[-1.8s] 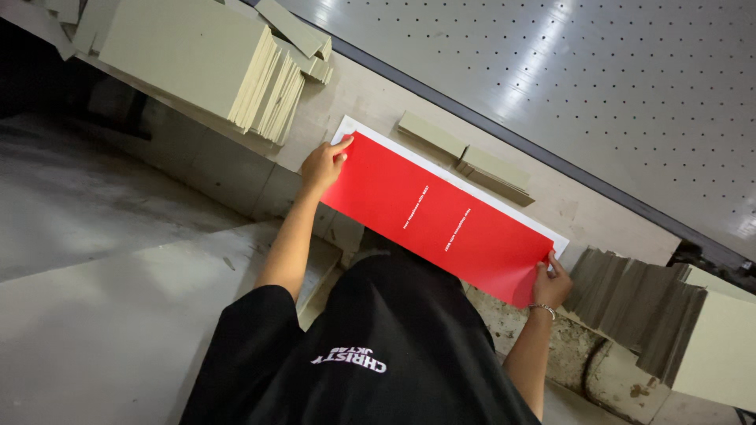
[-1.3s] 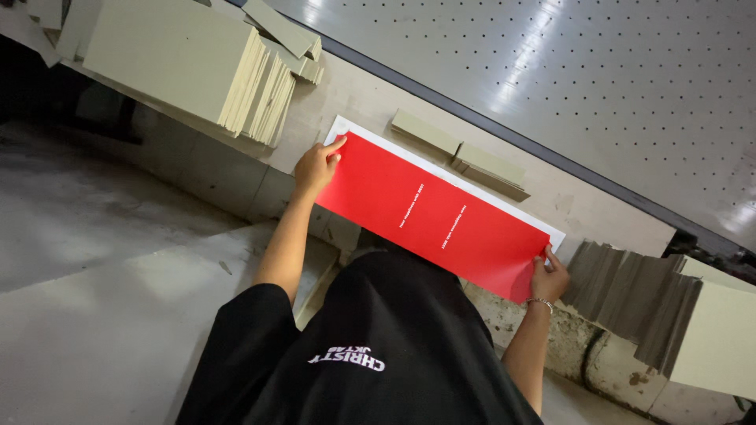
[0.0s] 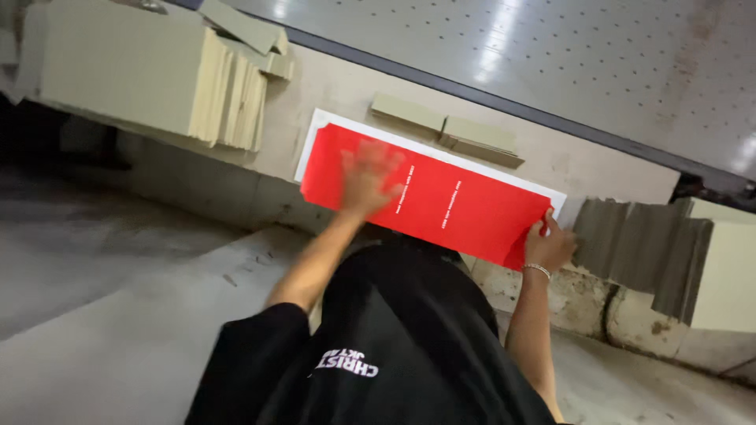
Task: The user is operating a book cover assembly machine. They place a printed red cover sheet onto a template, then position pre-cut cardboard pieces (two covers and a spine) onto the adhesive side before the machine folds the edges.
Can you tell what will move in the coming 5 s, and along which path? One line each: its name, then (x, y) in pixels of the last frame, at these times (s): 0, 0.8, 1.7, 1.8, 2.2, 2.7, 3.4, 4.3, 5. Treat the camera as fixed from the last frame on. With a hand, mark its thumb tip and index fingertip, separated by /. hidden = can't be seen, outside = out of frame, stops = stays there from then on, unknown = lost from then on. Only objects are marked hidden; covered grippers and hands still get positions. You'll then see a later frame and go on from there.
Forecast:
red printed cover sheet: (428, 198) (417, 199) (426, 199) (425, 200) (425, 193) (426, 192) outside stops
left hand: (410, 191)/(407, 155) (382, 170)/(373, 136) (374, 170)/(366, 136) (373, 171)/(366, 138) (400, 233)/(430, 225) (404, 218)/(419, 214) outside (427, 183)/(430, 175) (414, 197)/(418, 189)
right hand: (541, 224)/(552, 215) (506, 195)/(539, 178) (435, 193)/(467, 176) (501, 199)/(536, 184) (443, 246)/(430, 215) (473, 234)/(462, 219) unknown

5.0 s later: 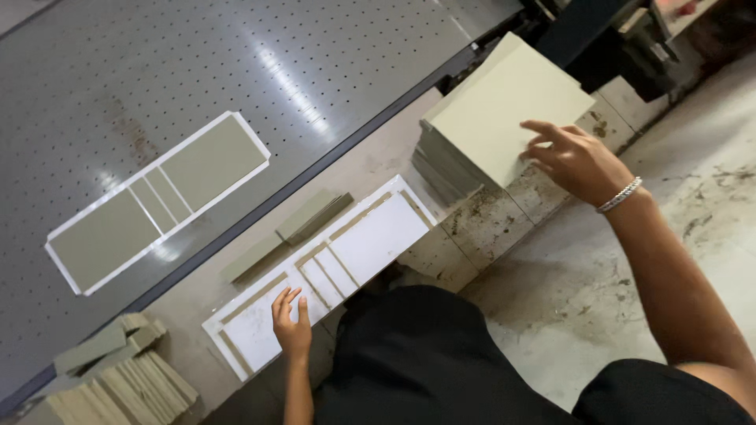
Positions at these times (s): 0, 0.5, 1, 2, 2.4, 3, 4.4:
grey cardboard cover board: (510, 111) (404, 180) (383, 241) (375, 243) (375, 247) (369, 245) (364, 247)
grey cardboard cover board: outside outside outside outside outside (268, 342) (255, 330)
left hand: (302, 306)/(300, 297) (302, 313)/(300, 306) (298, 332)/(296, 324) outside outside (311, 345)/(304, 329) (247, 275)/(240, 257)
right hand: (535, 169)/(524, 162) (413, 232)/(388, 242) (380, 285)/(357, 285) (370, 291)/(357, 262) (368, 289)/(355, 260) (362, 280)/(348, 257) (306, 234)/(290, 218)

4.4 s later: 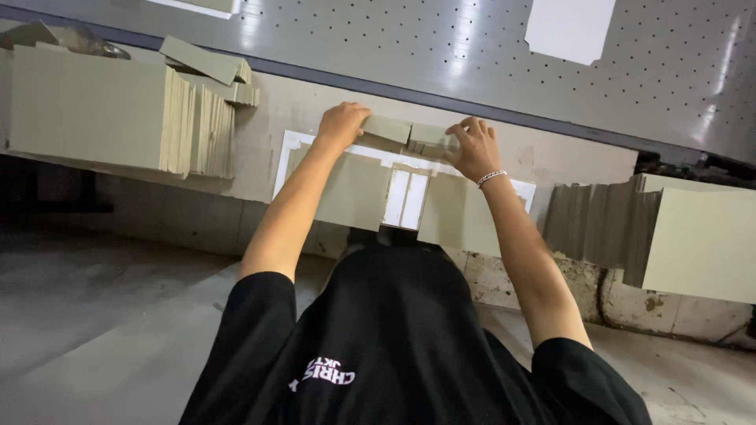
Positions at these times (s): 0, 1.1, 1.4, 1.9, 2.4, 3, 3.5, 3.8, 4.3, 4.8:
narrow cardboard spine strip: (384, 128) (399, 193) (400, 198) (398, 200) stops
narrow cardboard spine strip: (437, 137) (424, 206) (418, 207) stops
left hand: (366, 140)/(377, 121) (404, 232)/(402, 205) (402, 229)/(404, 202) (396, 219)/(405, 195) (397, 220)/(403, 193) (387, 193)/(393, 181) (350, 195)/(334, 170) (343, 190)/(333, 169) (352, 190)/(353, 177) (358, 191)/(353, 190)
right hand: (441, 160)/(446, 136) (431, 217)/(434, 203) (411, 222)/(420, 204) (410, 213)/(417, 202) (411, 211)/(418, 185) (455, 209)/(471, 188) (457, 221)/(501, 184) (465, 213)/(507, 183) (480, 207)/(489, 200) (513, 162)/(516, 163)

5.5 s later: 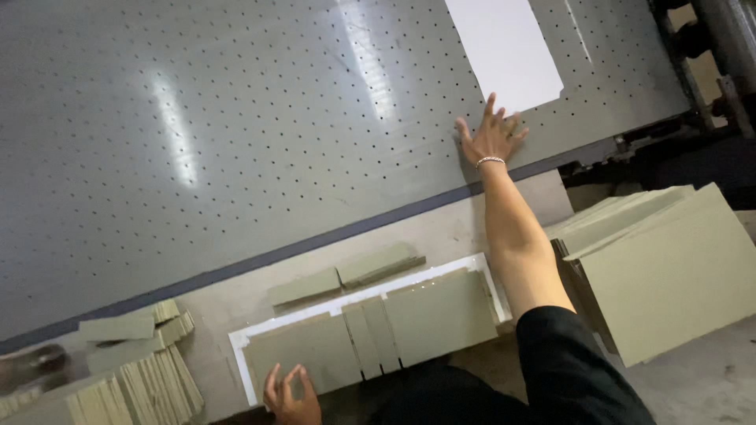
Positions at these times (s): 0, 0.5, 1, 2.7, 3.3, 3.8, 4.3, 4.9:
red printed cover sheet: (504, 47) (464, 19) (437, 34) (411, 289) (373, 363) (375, 360) (375, 357) (365, 357)
left hand: (301, 372)/(298, 371) (293, 361)/(291, 363) (292, 381)/(290, 379) (289, 338)/(284, 321) (238, 418)/(230, 400) (243, 414)/(238, 393) (242, 409)/(240, 387) (247, 403)/(239, 381)
right hand: (460, 123)/(499, 95) (462, 138)/(495, 102) (461, 121)/(483, 87) (589, 218)/(581, 203) (481, 304)/(479, 290) (481, 306)/(479, 287) (482, 307)/(479, 287) (473, 305)/(471, 286)

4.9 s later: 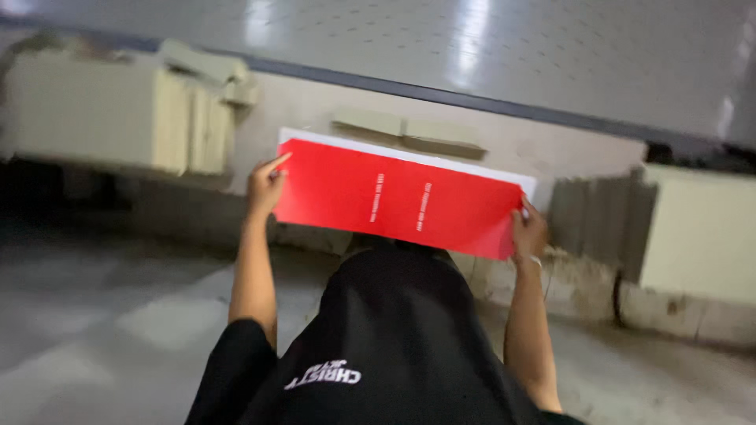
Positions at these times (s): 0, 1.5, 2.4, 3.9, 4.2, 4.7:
left hand: (290, 175)/(294, 153) (296, 175)/(304, 151) (345, 178)/(335, 146) (346, 183)/(335, 153) (380, 243)/(402, 224) (382, 227)/(404, 227)
right hand: (514, 216)/(522, 200) (514, 222)/(524, 207) (337, 193)/(340, 162) (471, 201)/(503, 184) (418, 251)/(405, 214) (423, 239)/(406, 217)

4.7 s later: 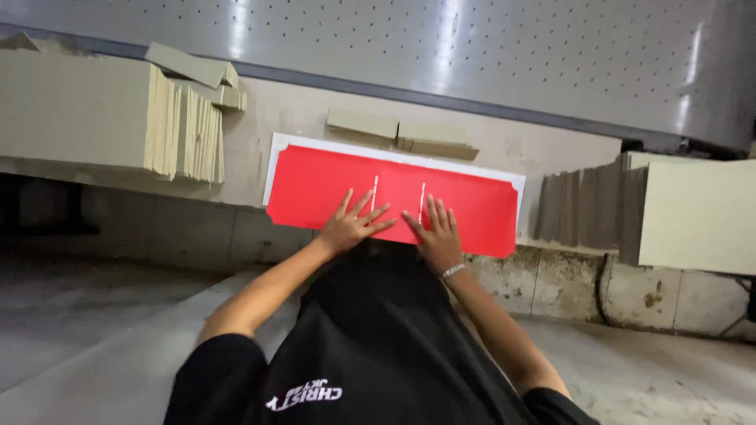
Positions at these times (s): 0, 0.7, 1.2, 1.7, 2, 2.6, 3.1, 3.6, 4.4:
red printed cover sheet: (396, 202) outside stops
grey cardboard cover board: (702, 217) (702, 217) (702, 217) (694, 216) (686, 226) (517, 188) (462, 215) (467, 209) (467, 210)
grey cardboard cover board: (71, 111) (71, 111) (71, 111) (71, 111) (71, 111) (71, 111) (71, 111) (71, 111) (49, 100)
left hand: (378, 230)/(401, 227) outside (382, 173)/(385, 157) (362, 182)/(361, 170) (370, 184)/(369, 173) (382, 193)/(384, 184) (351, 210)/(352, 201) (242, 158)/(246, 147) (62, 146)/(58, 124)
right hand: (418, 240)/(401, 218) outside (464, 192)/(472, 171) (700, 295)/(738, 238) (720, 309)/(718, 244) (530, 227)/(505, 212) (445, 249)/(437, 235) (449, 246)/(442, 235) (442, 250)/(442, 232)

